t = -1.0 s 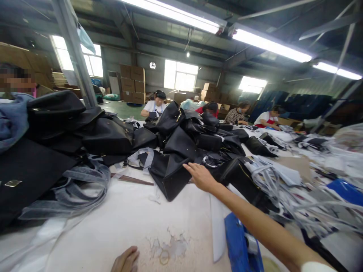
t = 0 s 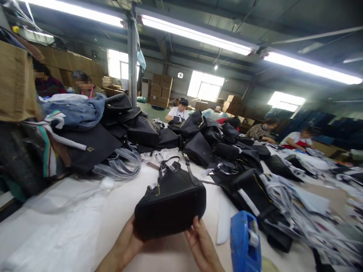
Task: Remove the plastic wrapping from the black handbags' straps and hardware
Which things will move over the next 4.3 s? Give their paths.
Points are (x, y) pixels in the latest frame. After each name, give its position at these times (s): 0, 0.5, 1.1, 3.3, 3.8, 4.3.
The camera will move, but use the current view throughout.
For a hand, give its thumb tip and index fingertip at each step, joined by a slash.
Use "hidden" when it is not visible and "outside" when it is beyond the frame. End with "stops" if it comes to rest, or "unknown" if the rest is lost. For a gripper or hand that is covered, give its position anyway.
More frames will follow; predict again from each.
black backpack with gold zipper: (170, 204) (182, 249) outside (168, 215) stops
clear plastic strap sleeve: hidden hidden hidden (141, 192) (148, 212) (136, 220)
left hand: (143, 208)/(150, 208) (144, 226)/(152, 225) outside (120, 178)/(125, 174) (144, 206)/(154, 207) (147, 236)/(150, 212)
right hand: (195, 218)/(192, 209) outside/(231, 249) outside/(202, 270) (147, 206)/(145, 206) (147, 185)/(146, 185) (132, 198)/(133, 195)

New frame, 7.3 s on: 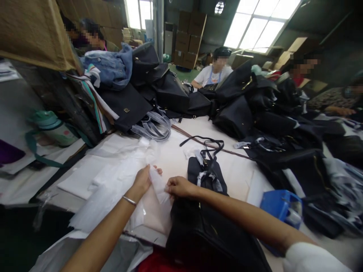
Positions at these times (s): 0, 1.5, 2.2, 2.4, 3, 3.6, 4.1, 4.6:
clear plastic strap sleeve: (158, 185) (178, 188) (176, 185) (172, 182) (170, 176) (166, 172) (168, 175) (170, 174)
left hand: (152, 165)/(156, 166) (184, 184)/(181, 181) (177, 179)/(176, 180) (171, 178)/(171, 180) (172, 178)/(166, 182) (169, 169)/(168, 172) (171, 172)/(171, 176) (171, 173)/(171, 176)
right hand: (165, 191)/(167, 191) outside/(325, 248) (177, 187)/(182, 180) (176, 181)/(176, 180) (181, 155)/(182, 157) (184, 156)/(183, 158) (189, 165)/(190, 165) (190, 169)/(189, 168)

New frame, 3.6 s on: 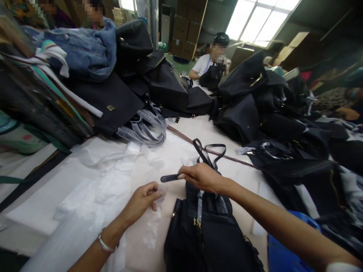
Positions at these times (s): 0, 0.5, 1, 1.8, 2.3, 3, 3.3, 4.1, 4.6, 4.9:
clear plastic strap sleeve: (159, 196) (161, 202) (163, 200) (165, 199) (168, 204) (180, 204) (188, 206) (175, 183) (167, 183) (164, 181)
clear plastic strap sleeve: hidden hidden hidden hidden hidden hidden hidden (148, 212) (131, 206) (153, 200)
left hand: (163, 192)/(162, 195) (166, 200)/(166, 203) (166, 201)/(165, 204) (167, 202)/(167, 203) (169, 201)/(172, 201) (189, 204)/(190, 210) (190, 202)/(189, 208) (151, 201)/(150, 192) (140, 193)/(138, 196) (150, 195)/(145, 193)
right hand: (182, 176)/(181, 176) (190, 189)/(190, 187) (191, 193)/(189, 191) (192, 192)/(191, 190) (193, 200)/(189, 197) (198, 213)/(184, 189) (208, 215)/(204, 209) (193, 194)/(194, 193) (187, 193)/(187, 191) (175, 212)/(178, 184)

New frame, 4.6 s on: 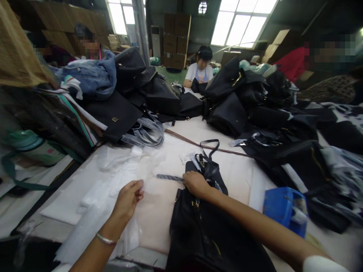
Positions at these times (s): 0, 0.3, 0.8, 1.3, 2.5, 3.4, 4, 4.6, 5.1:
clear plastic strap sleeve: (138, 193) (154, 184) (171, 188) (177, 190) (174, 176) (173, 181) (178, 187) (186, 187) (189, 174)
left hand: (144, 182)/(143, 186) (151, 180)/(148, 180) (165, 183)/(164, 183) (170, 186)/(159, 170) (174, 177)/(173, 183) (175, 180)/(175, 186) (179, 182)/(181, 192) (185, 186)/(182, 195) (186, 175)/(186, 176)
right hand: (185, 182)/(185, 181) (173, 192)/(174, 172) (175, 187)/(174, 181) (180, 189)/(180, 190) (210, 133)/(210, 139) (191, 155)/(190, 156) (188, 173)/(184, 174) (197, 168)/(193, 171) (198, 172)/(200, 174)

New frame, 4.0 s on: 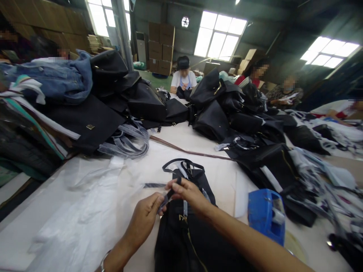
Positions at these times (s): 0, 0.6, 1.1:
clear plastic strap sleeve: (163, 202) (173, 200) (176, 185)
left hand: (164, 196)/(167, 208) (171, 199)/(169, 209) (173, 185)/(174, 187)
right hand: (173, 186)/(170, 187) (184, 179)/(180, 181) (186, 181)/(188, 183)

